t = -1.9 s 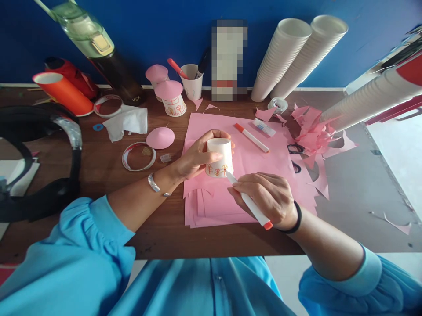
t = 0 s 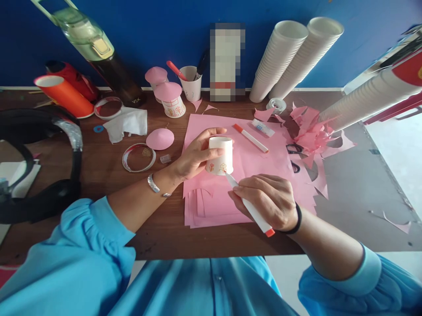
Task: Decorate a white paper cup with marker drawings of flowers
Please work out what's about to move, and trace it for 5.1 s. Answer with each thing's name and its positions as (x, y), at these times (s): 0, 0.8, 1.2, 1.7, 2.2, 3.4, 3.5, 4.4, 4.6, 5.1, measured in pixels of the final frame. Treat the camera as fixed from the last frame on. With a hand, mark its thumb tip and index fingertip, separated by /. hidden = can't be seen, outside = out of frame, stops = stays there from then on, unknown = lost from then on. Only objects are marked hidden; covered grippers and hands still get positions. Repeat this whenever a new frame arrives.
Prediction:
left hand: (225, 152)/(226, 132) (226, 154)/(230, 138) (226, 154)/(230, 138) (227, 154)/(230, 138) (227, 155)/(230, 139) (222, 149)/(224, 128) (220, 149)/(225, 130) (222, 157)/(226, 132) stops

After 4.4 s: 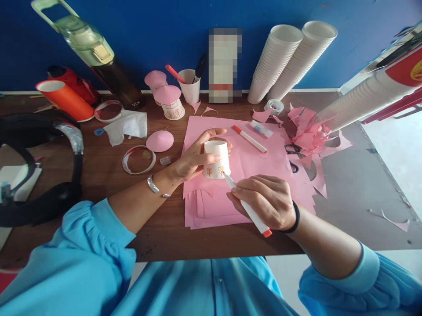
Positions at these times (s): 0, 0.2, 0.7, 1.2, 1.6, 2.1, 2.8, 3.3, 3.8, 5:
left hand: (221, 158)/(224, 133) (220, 160)/(225, 136) (222, 161)/(225, 139) (221, 161)/(224, 139) (221, 161)/(225, 140) (223, 161)/(224, 141) (222, 152)/(224, 133) (226, 156)/(222, 132) (226, 157)/(224, 133) (227, 151)/(228, 137)

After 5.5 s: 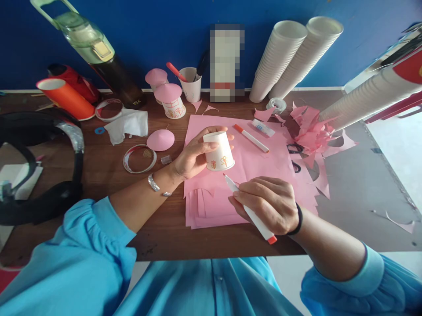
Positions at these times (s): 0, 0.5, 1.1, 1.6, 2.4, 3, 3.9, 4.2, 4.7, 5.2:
white paper cup with flower drawings: (218, 151) (215, 145) (217, 145) (215, 159) (221, 156) (220, 154) (220, 152) (222, 154) (220, 151) (222, 159)
uncapped white marker with orange end: (250, 209) (251, 208) (250, 208) (250, 208) (249, 210) (248, 209) (247, 208) (247, 207) (259, 188) (253, 157)
left hand: (219, 144)/(226, 130) (216, 143)/(224, 125) (214, 137)/(224, 127) (220, 145)/(224, 132) (221, 149)/(224, 130) (221, 151)/(226, 132) (221, 148)/(223, 126) (225, 150)/(225, 129) (225, 146)/(223, 128) (229, 160)/(230, 131)
right hand: (233, 195)/(237, 202) (233, 196)/(236, 201) (232, 197)/(235, 200) (231, 196)/(235, 201) (230, 198)/(234, 199) (229, 196)/(234, 200) (229, 197)/(232, 201) (229, 196)/(233, 201) (242, 185)/(233, 182) (226, 175)/(231, 149)

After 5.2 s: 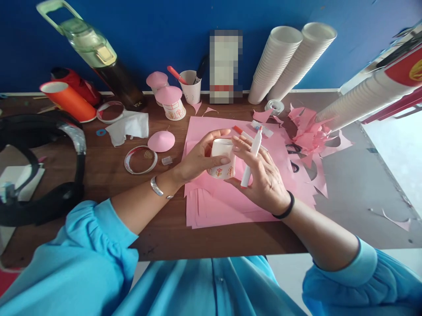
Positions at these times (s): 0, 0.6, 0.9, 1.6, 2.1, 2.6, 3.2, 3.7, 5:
white paper cup with flower drawings: (222, 159) (228, 145) (225, 145) (228, 150) (228, 149) (230, 149) (236, 152) stops
uncapped white marker with orange end: (252, 157) (263, 145) (261, 146) (261, 146) (260, 145) (262, 144) (267, 146) (264, 143) (271, 141)
left hand: (228, 160)/(229, 132) (228, 167)/(234, 137) (228, 169)/(230, 135) (236, 178)/(236, 128) (236, 178)/(234, 125) (235, 176)/(234, 125) (236, 181)/(243, 137) (230, 177)/(243, 146) (228, 176)/(242, 146)
right hand: (225, 175)/(231, 149) (236, 164)/(246, 134) (234, 166)/(245, 134) (239, 164)/(242, 138) (238, 164)/(241, 135) (236, 164)/(245, 134) (231, 167)/(249, 134) (229, 170)/(249, 130) (229, 175)/(257, 128)

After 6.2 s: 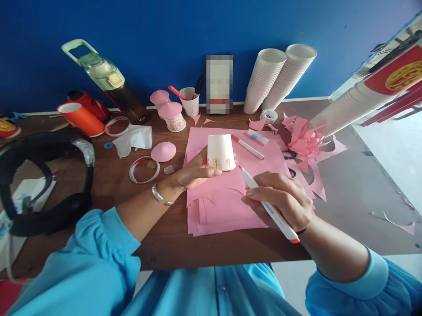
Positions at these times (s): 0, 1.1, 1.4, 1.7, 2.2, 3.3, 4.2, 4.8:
left hand: (224, 172)/(233, 149) (228, 178)/(234, 149) (228, 178)/(234, 148) (229, 178)/(234, 149) (227, 178)/(234, 148) (229, 184)/(231, 157) stops
right hand: (245, 195)/(244, 193) (238, 191)/(240, 193) (240, 188)/(240, 188) stops

